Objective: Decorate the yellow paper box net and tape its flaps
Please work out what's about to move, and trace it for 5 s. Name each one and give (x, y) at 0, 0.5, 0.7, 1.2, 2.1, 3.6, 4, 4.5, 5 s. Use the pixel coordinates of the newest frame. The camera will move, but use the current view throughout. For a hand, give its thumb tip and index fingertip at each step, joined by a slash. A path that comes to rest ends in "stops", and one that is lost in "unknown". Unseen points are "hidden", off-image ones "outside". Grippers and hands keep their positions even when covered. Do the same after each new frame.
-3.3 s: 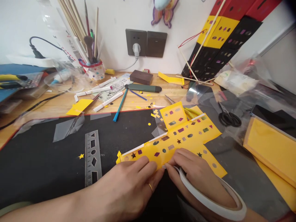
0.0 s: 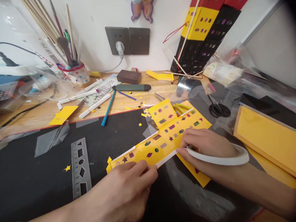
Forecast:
yellow paper box net with shape cutouts: (168, 139) (169, 139) (169, 138) (170, 137) (172, 136) (175, 137) (172, 143) (168, 144) (164, 146)
white double-sided tape roll: (217, 155) (215, 159) (214, 160) (213, 161) (231, 162) outside (269, 218) outside (177, 192)
left hand: (144, 183)/(146, 191) (144, 178)/(157, 177) (147, 175)/(156, 174) (157, 167)/(164, 160) (170, 162)/(167, 161) (168, 160)/(181, 143) (132, 208)/(138, 183) (124, 189)/(130, 181) (117, 198)/(124, 197)
right hand: (184, 147)/(189, 155) (181, 147)/(185, 153) (180, 147)/(184, 153) (181, 147)/(182, 152) (189, 151)/(185, 156) (244, 150)/(236, 146) (222, 189)/(213, 184) (152, 204)/(141, 200) (136, 184)/(133, 202)

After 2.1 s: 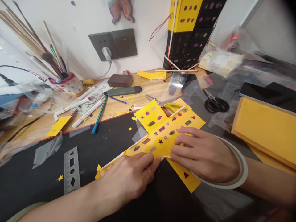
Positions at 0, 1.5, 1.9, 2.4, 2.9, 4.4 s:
yellow paper box net with shape cutouts: (160, 139) (161, 140) (156, 148) (153, 149) (147, 152) (144, 151)
white double-sided tape roll: (221, 166) hidden outside outside (156, 203) outside
left hand: (156, 168)/(156, 166) (153, 166)/(167, 147) (112, 220)/(120, 193) (110, 197)/(116, 190) (103, 207)/(109, 206) (99, 216)/(105, 220)
right hand: (175, 155)/(174, 160) (228, 155)/(217, 152) (207, 200)/(195, 194) (133, 215)/(125, 210) (118, 194)/(114, 213) (121, 201)/(125, 201)

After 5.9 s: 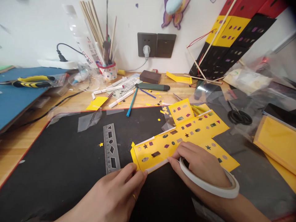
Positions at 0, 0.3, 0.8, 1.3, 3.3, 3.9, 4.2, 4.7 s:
yellow paper box net with shape cutouts: (184, 136) (184, 136) (186, 136) (186, 136) (190, 138) (193, 138) (187, 132) (147, 111)
white double-sided tape roll: (210, 180) (209, 182) (207, 183) (209, 185) (287, 189) outside outside (216, 160)
left hand: (139, 180)/(147, 183) (138, 180)/(147, 184) (152, 177)/(156, 177) (158, 174)/(159, 175) (157, 139)/(161, 131) (179, 136)/(177, 140) (175, 130)/(171, 133) (146, 121)/(145, 116)
right hand: (174, 156)/(177, 164) (174, 156)/(176, 163) (174, 156)/(176, 162) (174, 156)/(175, 161) (248, 166)/(241, 154) (244, 155)/(230, 147) (243, 149)/(230, 139) (184, 150)/(173, 133)

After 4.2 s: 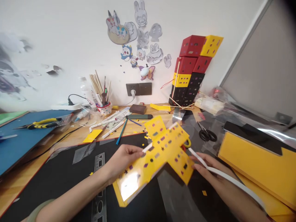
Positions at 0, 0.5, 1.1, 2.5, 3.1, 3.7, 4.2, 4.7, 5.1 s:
yellow paper box net with shape cutouts: (158, 153) (130, 139) (128, 141) stops
white double-sided tape roll: (236, 186) (179, 174) (168, 166) (165, 172) (166, 181) (167, 185) (166, 184) (166, 183) (165, 191)
left hand: (147, 152)/(147, 155) (129, 147)/(129, 143) (142, 185)/(136, 173) (132, 174)/(134, 170) (131, 172)/(134, 176) (129, 176)/(133, 177) (130, 175)/(138, 173) (133, 178)/(134, 179) (133, 183)/(139, 179)
right hand: (197, 162)/(193, 154) (158, 169)/(148, 155) (148, 165)/(141, 155) (144, 167)/(142, 173) (143, 169)/(142, 176) (142, 170)/(143, 178) (142, 169)/(142, 176) (142, 169)/(143, 175) (143, 170)/(141, 167)

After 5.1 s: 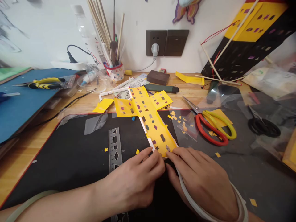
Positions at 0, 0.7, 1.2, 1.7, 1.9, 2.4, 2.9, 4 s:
white double-sided tape roll: (212, 204) (229, 168) (222, 164) (222, 166) (222, 166) (219, 163) (217, 161) (265, 173)
left hand: (158, 174)/(163, 167) (157, 172)/(162, 166) (156, 170)/(165, 163) (157, 170)/(164, 163) (157, 169)/(165, 161) (171, 161)/(171, 159) (173, 158)/(171, 158) (171, 159)/(169, 157)
right hand: (172, 162)/(167, 155) (183, 153)/(183, 157) (185, 147)/(183, 152) (185, 148)/(184, 154) (185, 147)/(184, 153) (182, 147)/(183, 152) (183, 148)/(182, 152) (214, 149)/(208, 152)

